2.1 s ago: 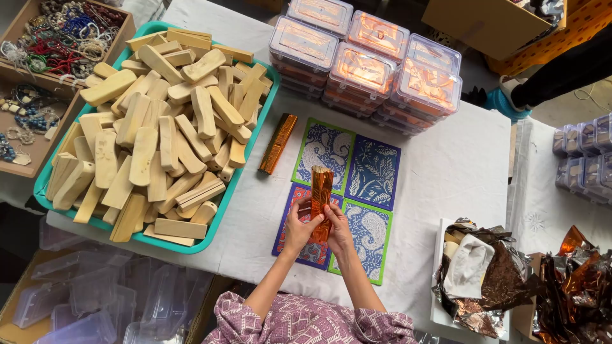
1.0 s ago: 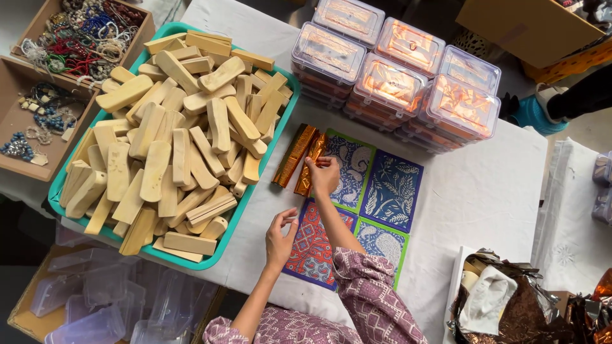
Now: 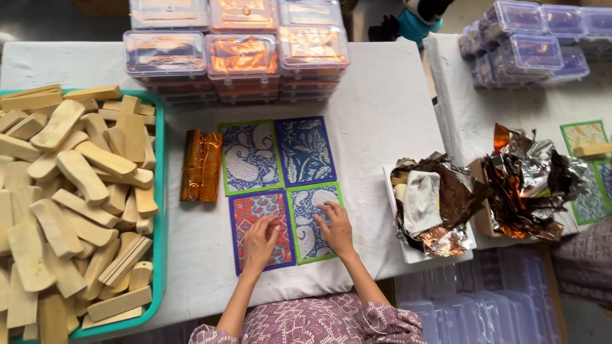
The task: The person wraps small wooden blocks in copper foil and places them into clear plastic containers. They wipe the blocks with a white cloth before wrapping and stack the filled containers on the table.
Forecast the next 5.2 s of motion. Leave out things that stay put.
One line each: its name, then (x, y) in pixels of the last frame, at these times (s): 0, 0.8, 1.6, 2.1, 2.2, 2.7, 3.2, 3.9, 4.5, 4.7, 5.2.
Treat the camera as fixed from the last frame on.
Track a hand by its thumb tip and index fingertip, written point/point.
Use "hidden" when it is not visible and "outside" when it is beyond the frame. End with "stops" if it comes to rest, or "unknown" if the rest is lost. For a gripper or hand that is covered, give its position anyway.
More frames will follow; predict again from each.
clear plastic hinged container: hidden hidden hidden hidden hidden (444, 285) (303, 197) (295, 206) (294, 208) (293, 210) (289, 197)
right hand: (315, 217)/(319, 205) (317, 235)/(322, 208) unknown

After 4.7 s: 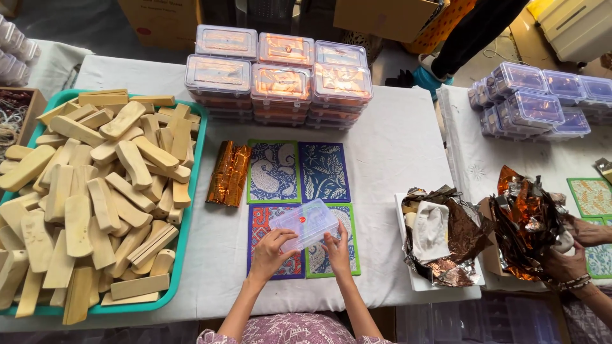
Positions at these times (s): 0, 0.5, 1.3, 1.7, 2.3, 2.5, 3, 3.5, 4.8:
clear plastic hinged container: (304, 225) (300, 212) (304, 208) (304, 207) (299, 195) stops
white cloth: (430, 231) (430, 231) (433, 233) (431, 233) (292, 203) (291, 203) (299, 212) (303, 205) (305, 218)
left hand: (296, 250)/(295, 234) (272, 181)/(263, 182) (293, 245)/(275, 222) (293, 239)/(278, 221) (293, 240)/(277, 223) (294, 240)/(277, 224) (293, 239)/(277, 222) stops
right hand: (326, 232)/(339, 221) (323, 239)/(334, 233) (408, 225)/(411, 223) (424, 225)/(429, 223) (303, 217)/(304, 208) (288, 228)/(289, 213) (312, 228)/(306, 209) (298, 213)/(294, 207) (302, 230)/(300, 227)

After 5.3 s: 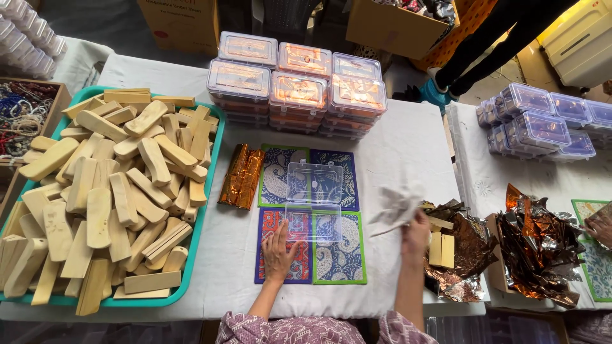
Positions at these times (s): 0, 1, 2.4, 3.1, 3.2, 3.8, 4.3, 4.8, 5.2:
copper foil-wrapped block: (250, 178) (252, 165) (316, 201) (320, 216) (321, 216) (319, 225) (319, 213) (322, 200) (314, 212)
clear plastic hinged container: (314, 206) (317, 200) (320, 188) (320, 188) (320, 188) (320, 188) (320, 188) (320, 188) (324, 184)
white cloth: (398, 207) (459, 240) stops
left hand: (302, 242)/(284, 219) (259, 173)/(245, 164) (314, 216)/(298, 196) (316, 236)/(322, 213) (312, 225)/(321, 208) (313, 235)/(315, 212) (312, 226)/(314, 204) (313, 207)/(319, 183) (305, 221)/(308, 198)
right hand: (407, 208)/(405, 202) (310, 243)/(313, 229) (330, 211)/(326, 204) (334, 217)/(334, 212) (334, 217)/(333, 211) (321, 237)/(318, 206) (328, 222)/(328, 203) (327, 210)/(332, 192) (318, 222)/(324, 203)

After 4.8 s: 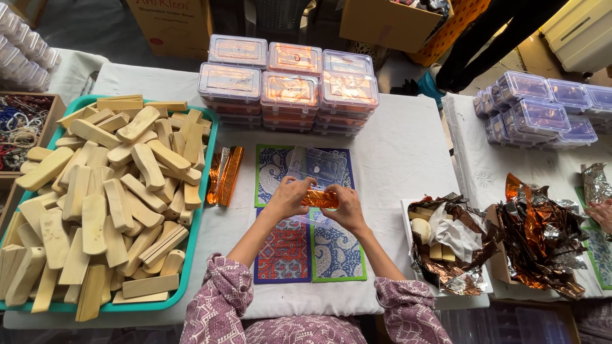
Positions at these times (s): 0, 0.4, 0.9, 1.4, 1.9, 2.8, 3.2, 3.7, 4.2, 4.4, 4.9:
copper foil-wrapped block: (318, 199) (312, 211) (313, 213) (314, 219) (315, 219) (313, 219) (302, 221) (304, 220) stops
left hand: (309, 206)/(313, 182) (303, 220)/(305, 197) (300, 219)/(308, 205) (305, 230)/(306, 209) (305, 232)/(306, 211) (304, 232)/(306, 211) (296, 221)/(294, 207) (288, 223)/(288, 213) (303, 224)/(301, 213) stops
right hand: (323, 209)/(327, 191) (315, 221)/(320, 202) (317, 229)/(319, 208) (333, 218)/(330, 213) (333, 221)/(326, 206) (321, 221)/(315, 204) (317, 233)/(315, 215) (316, 232)/(313, 215) (316, 231)/(313, 214) (315, 222)/(312, 214) (316, 222)/(313, 213)

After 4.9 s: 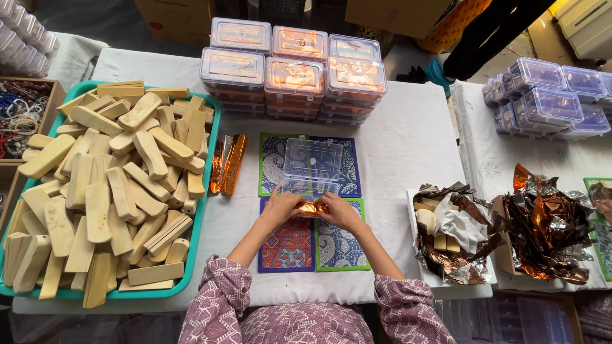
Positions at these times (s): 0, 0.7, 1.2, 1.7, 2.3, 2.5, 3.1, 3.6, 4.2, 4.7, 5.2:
copper foil-wrapped block: (228, 164) (228, 164) (228, 164) (228, 164) (235, 152) (239, 151) (242, 161) (242, 162) (239, 155) (297, 192) (301, 200)
left hand: (303, 212)/(302, 201) (304, 206)/(300, 200) (300, 211)/(300, 191) (247, 184)/(230, 171) (228, 151)/(230, 131) (239, 159)/(241, 131) (241, 150)/(233, 143) (248, 157)/(236, 140) (244, 151)/(219, 141) (294, 188)/(272, 186) (295, 192)/(276, 184)
right hand: (318, 213)/(315, 203) (313, 215)/(317, 203) (314, 213)/(312, 201) (312, 213)/(314, 193) (321, 205)/(322, 191) (321, 205)/(321, 192) (321, 208)/(320, 196) (321, 213)/(321, 201) (324, 217)/(326, 204) (307, 199)/(307, 195) (313, 203)/(313, 203)

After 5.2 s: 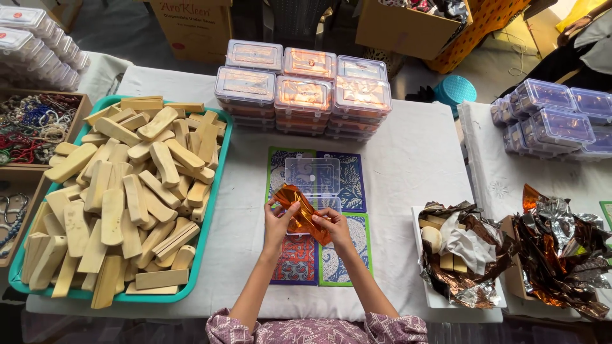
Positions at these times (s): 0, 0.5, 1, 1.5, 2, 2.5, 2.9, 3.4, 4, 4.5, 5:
copper foil-wrapped block: (303, 213) (315, 216) (319, 223) (317, 212) (316, 204) (314, 207) stops
left hand: (296, 206)/(279, 197) (306, 221)/(317, 209) (309, 232)/(310, 214) (309, 218)/(312, 195) (308, 212)/(310, 195) (308, 215)/(309, 197) (309, 213)/(306, 196) (303, 209)/(304, 198) (302, 209)/(305, 198) (290, 204)/(295, 192) (288, 206)/(290, 202)
right hand: (315, 217)/(314, 217) (326, 213)/(324, 213) (317, 236)/(320, 205) (324, 220)/(321, 202) (323, 213)/(321, 195) (324, 216)/(320, 197) (326, 214)/(320, 196) (332, 208)/(328, 200) stops

